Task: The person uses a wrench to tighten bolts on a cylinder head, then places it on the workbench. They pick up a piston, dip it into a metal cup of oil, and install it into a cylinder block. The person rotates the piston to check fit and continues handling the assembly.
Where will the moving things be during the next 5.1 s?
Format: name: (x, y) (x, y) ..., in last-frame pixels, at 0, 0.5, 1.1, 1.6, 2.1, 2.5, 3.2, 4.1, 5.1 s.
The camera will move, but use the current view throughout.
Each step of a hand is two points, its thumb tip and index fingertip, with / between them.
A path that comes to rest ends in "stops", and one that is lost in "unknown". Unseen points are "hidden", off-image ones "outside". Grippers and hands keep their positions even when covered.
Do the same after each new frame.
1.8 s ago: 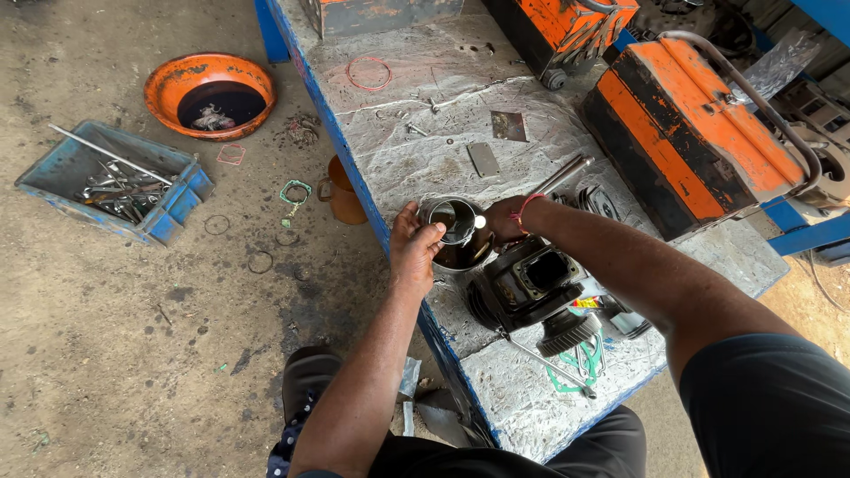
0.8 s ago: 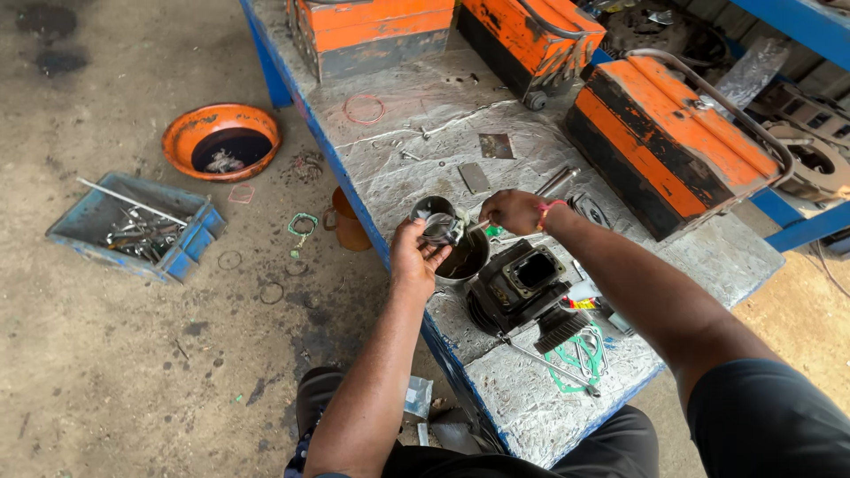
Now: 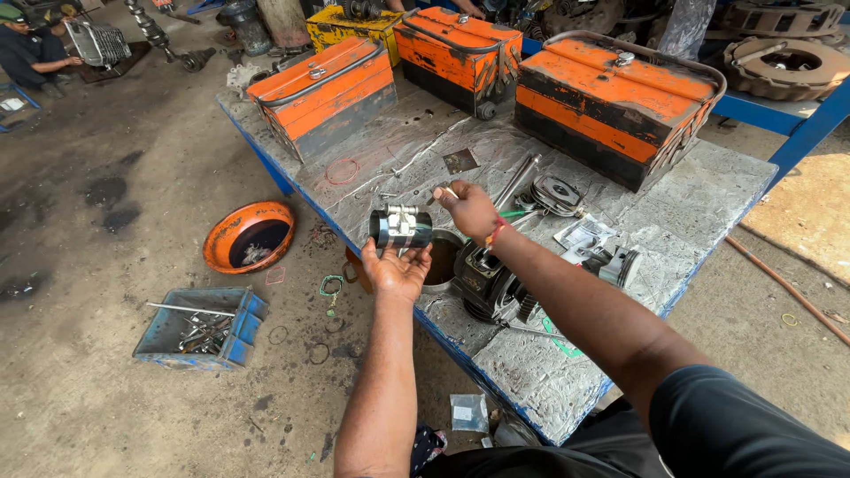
steel piston ring compressor sleeve: (401, 227) (408, 220) (426, 212) (484, 222) (474, 216) (463, 219) (461, 215) (468, 206) (469, 210)
thin metal key wrench: (450, 194) hidden hidden (503, 183) (495, 198) (488, 216) (493, 216) (487, 214) (500, 208)
left hand: (366, 239)/(406, 230) (373, 234)/(398, 234) (422, 207)/(418, 206) (464, 208)/(465, 205) (467, 215)/(453, 206) (411, 188)/(436, 204) (415, 180)/(442, 205) (459, 153)/(451, 176) (431, 157)/(448, 193)
right hand: (436, 191)/(445, 202) (434, 204)/(435, 213) (449, 197)/(449, 202) (521, 167)/(542, 181) (520, 188)/(524, 210) (522, 213)/(522, 243) (531, 218)/(526, 248) (512, 248)/(514, 243) (525, 223)/(525, 244)

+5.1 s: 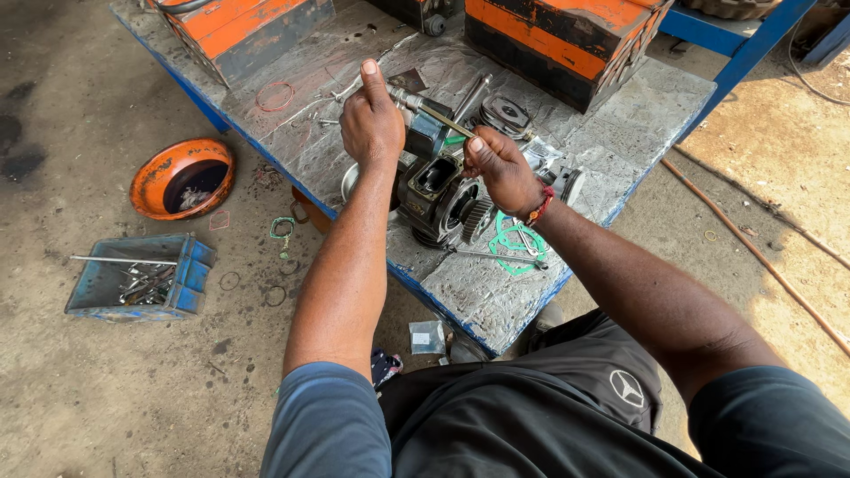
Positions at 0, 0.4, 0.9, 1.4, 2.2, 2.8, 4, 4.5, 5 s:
steel piston ring compressor sleeve: (418, 130) (421, 133) (433, 127) (422, 130) (421, 138) (410, 141) (443, 133) (442, 124) (355, 135)
thin metal key wrench: (449, 123) (447, 126) (459, 129) (452, 118) (441, 120) hidden hidden hidden (487, 141)
left hand: (372, 67)/(395, 113) (372, 67)/(392, 115) (420, 71)/(403, 102) (365, 58)/(391, 106) (377, 68)/(388, 109) (352, 79)/(373, 107) (437, 139)/(380, 103) (449, 151)/(379, 102) (345, 155)/(327, 144)
right hand: (475, 139)/(476, 163) (469, 144)/(475, 168) (480, 152)/(485, 153) (458, 127)/(463, 151) (461, 139)/(474, 134) (485, 134)/(490, 126) (463, 141)/(461, 102) (465, 131)/(463, 111) (480, 156)/(491, 129)

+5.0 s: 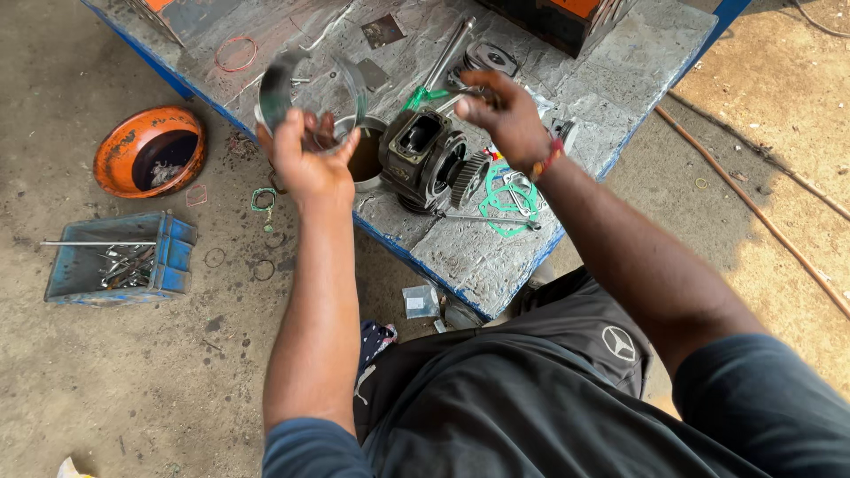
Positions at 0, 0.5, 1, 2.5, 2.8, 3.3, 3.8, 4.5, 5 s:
steel piston ring compressor sleeve: (312, 100) (388, 170) (430, 130) (460, 232) (452, 232) (444, 233) (456, 232) stops
thin metal key wrench: (458, 96) (498, 115) (527, 68) (470, 189) (471, 198) hidden hidden hidden hidden
silver piston with connecting rod: (562, 134) (562, 134) (562, 134) (562, 134) (562, 134) (562, 134) (539, 134) (378, 97) (341, 169)
left hand: (302, 124)/(282, 112) (365, 181)/(369, 155) (412, 145)/(413, 128) (466, 264)/(424, 229) (466, 264)/(418, 235) (461, 268)/(410, 234) (436, 269)/(388, 244) (372, 251)/(347, 241) (319, 288)/(307, 283)
right hand: (451, 114)/(462, 81) (445, 185)/(472, 126) (482, 142)/(502, 84) (502, 183)/(486, 181) (482, 195)/(478, 192) (532, 112)/(536, 103) (539, 111)/(546, 82) (394, 74)/(384, 28) (348, 156)/(341, 125)

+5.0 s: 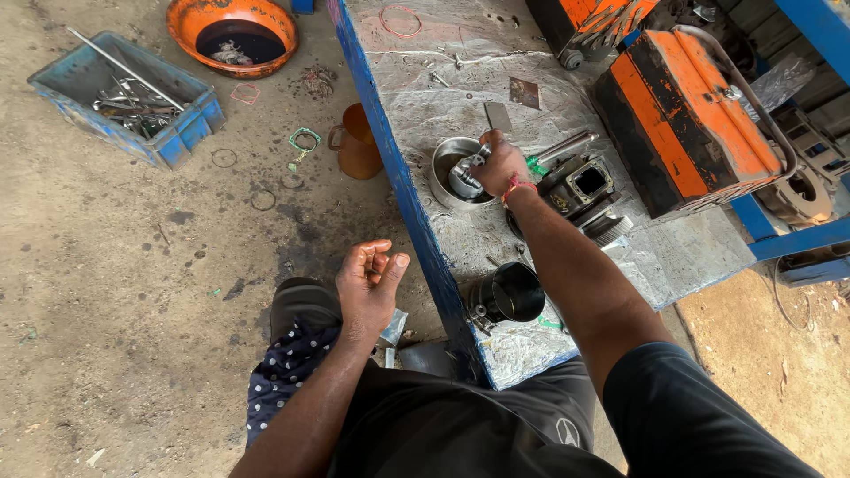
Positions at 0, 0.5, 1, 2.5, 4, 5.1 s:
silver piston with connecting rod: (467, 175) (467, 173) (472, 168) (593, 126) (518, 131) (529, 143)
left hand: (404, 259)/(390, 247) (411, 261)/(401, 251) (418, 260)/(410, 251) (523, 149)/(529, 92) (479, 156)/(469, 114) (493, 162)/(482, 122)
right hand: (472, 168)/(485, 142) (467, 176)/(480, 145) (469, 179)/(479, 152) (542, 139)/(527, 144) (485, 200)/(487, 202) (538, 123)/(526, 115)

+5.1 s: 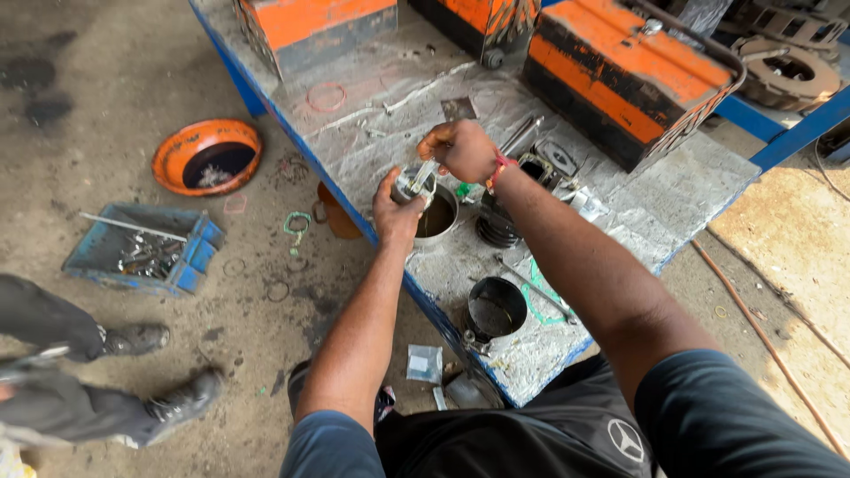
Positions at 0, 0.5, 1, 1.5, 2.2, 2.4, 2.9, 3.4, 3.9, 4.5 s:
silver piston with connecting rod: (413, 185) (413, 181) (413, 185) (419, 175) (416, 169) (424, 161) (419, 161) (418, 148) stops
left hand: (425, 197)/(401, 166) (419, 194)/(396, 166) (416, 199)/(395, 170) (420, 199)/(400, 164) (425, 193)/(391, 167) (421, 191)/(388, 157) (440, 191)/(391, 155) (438, 181)/(385, 147) (435, 177)/(388, 147) (435, 184)/(385, 149)
right hand: (439, 151)/(425, 148) (451, 179)/(427, 131) (457, 162)/(451, 116) (434, 178)/(436, 134) (437, 131)/(432, 133) (447, 124)/(438, 130) (430, 118)/(426, 120) (436, 100)/(425, 101) (436, 97)/(423, 101) (432, 97)/(424, 94)

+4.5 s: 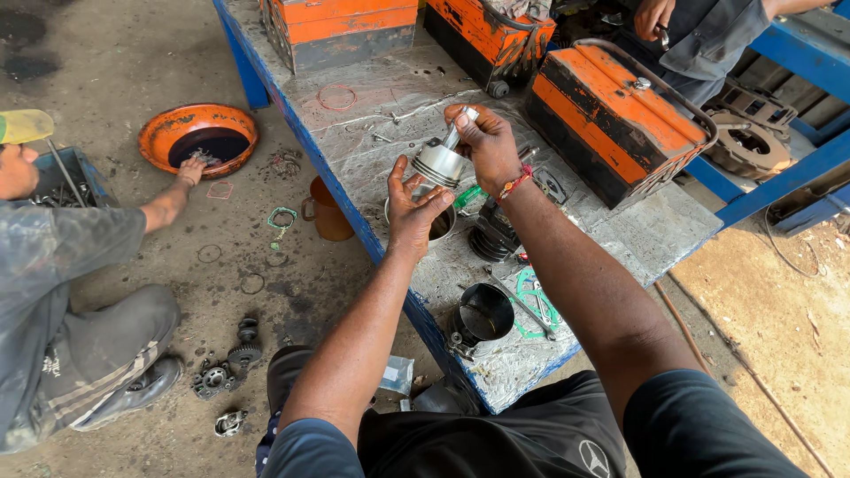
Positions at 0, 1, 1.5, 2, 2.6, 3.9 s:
silver piston with connecting rod: (441, 162) (450, 182) (454, 180) (457, 187) (467, 188) (463, 205)
left hand: (449, 196)/(404, 158) (452, 159)/(444, 160) (459, 161)/(454, 160) (468, 163)/(455, 158) (476, 167)/(472, 155) (447, 168)/(457, 170)
right hand: (458, 117)/(450, 114) (429, 147)/(441, 126) (467, 206)/(460, 152) (466, 209)/(455, 158) (463, 219)/(472, 154) (511, 214)/(467, 161)

